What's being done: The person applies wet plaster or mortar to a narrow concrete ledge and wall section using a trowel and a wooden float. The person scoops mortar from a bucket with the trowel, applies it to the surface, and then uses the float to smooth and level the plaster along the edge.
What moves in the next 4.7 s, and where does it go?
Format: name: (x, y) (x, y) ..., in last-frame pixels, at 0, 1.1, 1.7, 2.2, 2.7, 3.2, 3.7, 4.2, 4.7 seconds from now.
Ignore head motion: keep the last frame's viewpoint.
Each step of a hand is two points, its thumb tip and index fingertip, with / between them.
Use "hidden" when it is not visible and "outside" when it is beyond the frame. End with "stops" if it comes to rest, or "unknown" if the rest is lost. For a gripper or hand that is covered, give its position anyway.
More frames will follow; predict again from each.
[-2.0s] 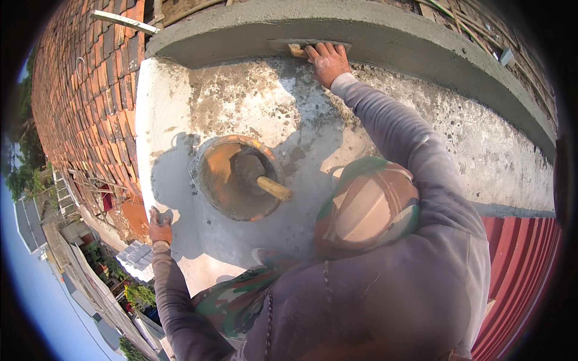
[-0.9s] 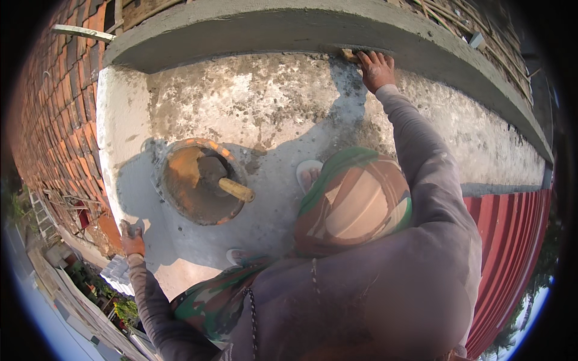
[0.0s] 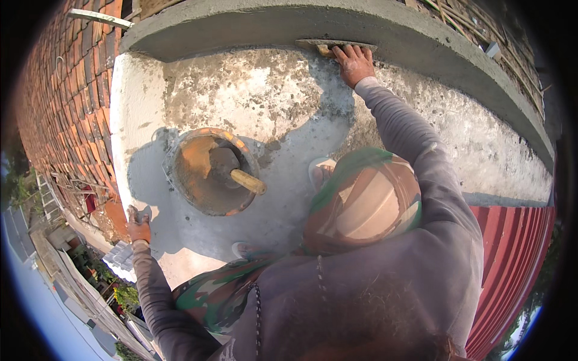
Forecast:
wooden-handled plastering float: (336, 47) (329, 30) (474, 80) (434, 38) (413, 24) (453, 116) (416, 101) (383, 84) (365, 77)
right hand: (341, 60)/(336, 47) (333, 47)/(333, 34) (468, 85)/(477, 86) (436, 29)/(433, 38) (416, 15)/(419, 31) (454, 108)/(457, 117) (419, 97)/(425, 102) (386, 89)/(394, 92) (361, 82)/(371, 85)

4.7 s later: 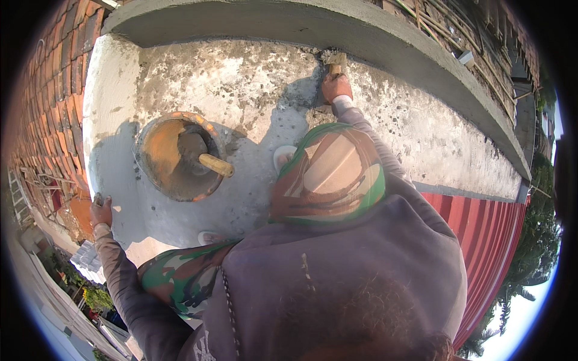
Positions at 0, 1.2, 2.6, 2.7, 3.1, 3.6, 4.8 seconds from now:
wooden-handled plastering float: (335, 72) (319, 64) (310, 35) (318, 29) (354, 48) (290, 38) (320, 37)
right hand: (331, 76)/(340, 81) (320, 76)/(321, 65) (314, 50)/(314, 36) (323, 45)/(323, 32) (359, 60)/(362, 49) (293, 52)/(293, 42) (323, 50)/(324, 38)

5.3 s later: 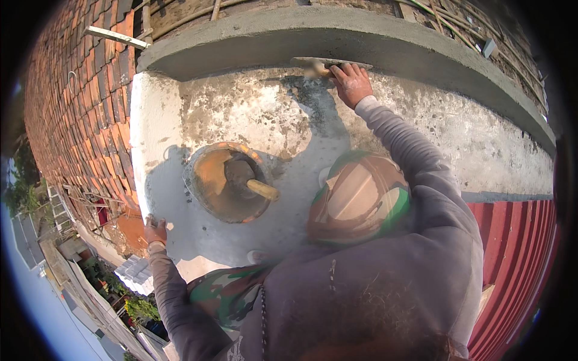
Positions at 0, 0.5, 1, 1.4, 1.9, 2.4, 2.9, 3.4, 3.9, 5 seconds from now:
wooden-handled plastering float: (331, 66) (324, 55) (397, 48) (304, 43) (437, 62) (344, 53) (420, 66) (309, 67) (231, 73) (311, 60)
left hand: (162, 221)/(150, 215) (161, 224)/(149, 218) (160, 224)/(147, 219) (160, 223)/(148, 217) (161, 222)/(151, 217) (159, 222)/(148, 218) (159, 224)/(149, 220) (160, 218)/(154, 220) (165, 225)/(157, 222) (171, 229)/(156, 219)
right hand: (335, 79)/(334, 67) (326, 68)/(324, 57) (390, 67)/(398, 58) (306, 61)/(313, 50) (433, 72)/(441, 69) (340, 67)/(349, 63) (415, 71)/(424, 72) (305, 83)/(312, 79) (239, 84)/(235, 72) (324, 75)/(317, 63)

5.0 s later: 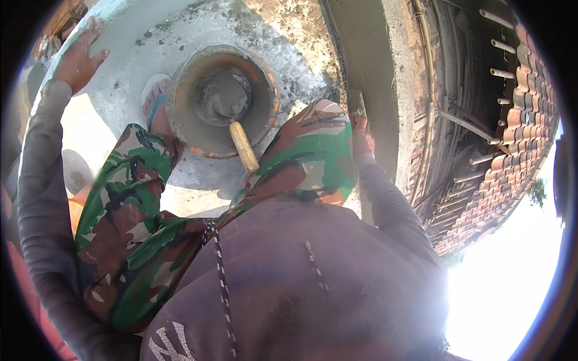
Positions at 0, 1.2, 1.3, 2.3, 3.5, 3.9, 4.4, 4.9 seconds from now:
wooden-handled plastering float: (359, 113) (339, 105) (343, 108) (358, 115) (408, 111) (396, 16) (396, 19) (410, 76)
left hand: (97, 51)/(99, 20) (92, 52)/(92, 18) (92, 52)/(93, 18) (54, 81)/(50, 49) (72, 210)/(53, 160) (86, 205)/(66, 149) (67, 136)/(64, 74) outside
right hand: (349, 127)/(358, 118) (332, 111)/(337, 103) (335, 113)/(340, 104) (346, 122)/(354, 113) (410, 119)/(415, 113) (401, 21)/(411, 19) (395, 26)/(408, 26) (409, 80)/(418, 87)

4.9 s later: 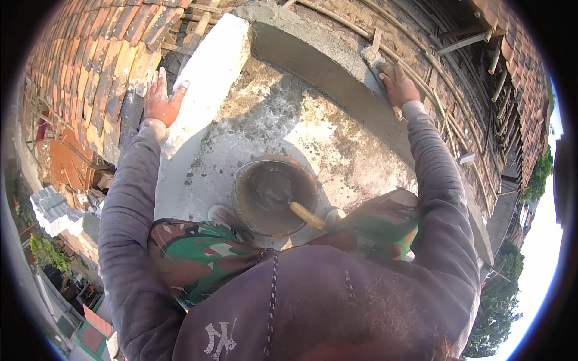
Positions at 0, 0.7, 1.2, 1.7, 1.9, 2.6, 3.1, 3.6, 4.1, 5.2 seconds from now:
wooden-handled plastering float: (382, 70) (299, 26) (284, 21) (280, 23) (342, 56) (308, 35) (409, 120) (387, 90) (391, 137) (329, 76)
left hand: (184, 89)/(160, 72) (194, 84)/(183, 91) (194, 85)/(184, 92) (194, 81)/(185, 93) (190, 81)/(182, 92) (190, 79)/(179, 91) (190, 80)/(179, 91) (187, 79)/(178, 87) (190, 80)/(181, 91) (193, 81)/(182, 91)
right hand: (383, 76)/(394, 71) (297, 22)/(318, 31) (282, 17)/(304, 22) (283, 25)/(301, 24) (342, 53)/(358, 60) (312, 39)/(326, 40) (411, 108)/(415, 113) (389, 86)/(400, 96) (404, 143)/(395, 139) (351, 82)/(339, 84)

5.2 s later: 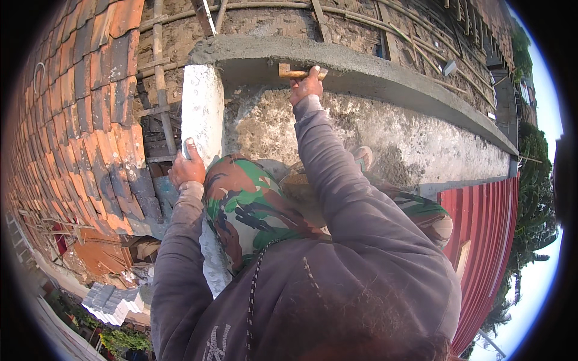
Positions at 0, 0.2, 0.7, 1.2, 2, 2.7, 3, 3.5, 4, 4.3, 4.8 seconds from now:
wooden-handled plastering float: (299, 70) (269, 77) (312, 48) (293, 44) (335, 77) (366, 86) (386, 81) (400, 78) (379, 88) (301, 72) (349, 79)
right hand: (321, 67)/(310, 72) (282, 70)/(279, 78) (320, 54)/(326, 43) (301, 48)/(312, 38) (348, 76)/(339, 76) (377, 87)/(369, 85) (392, 76)/(392, 86) (400, 74)/(406, 78) (391, 88)/(383, 87) (313, 70)/(309, 73) (360, 79)/(350, 78)

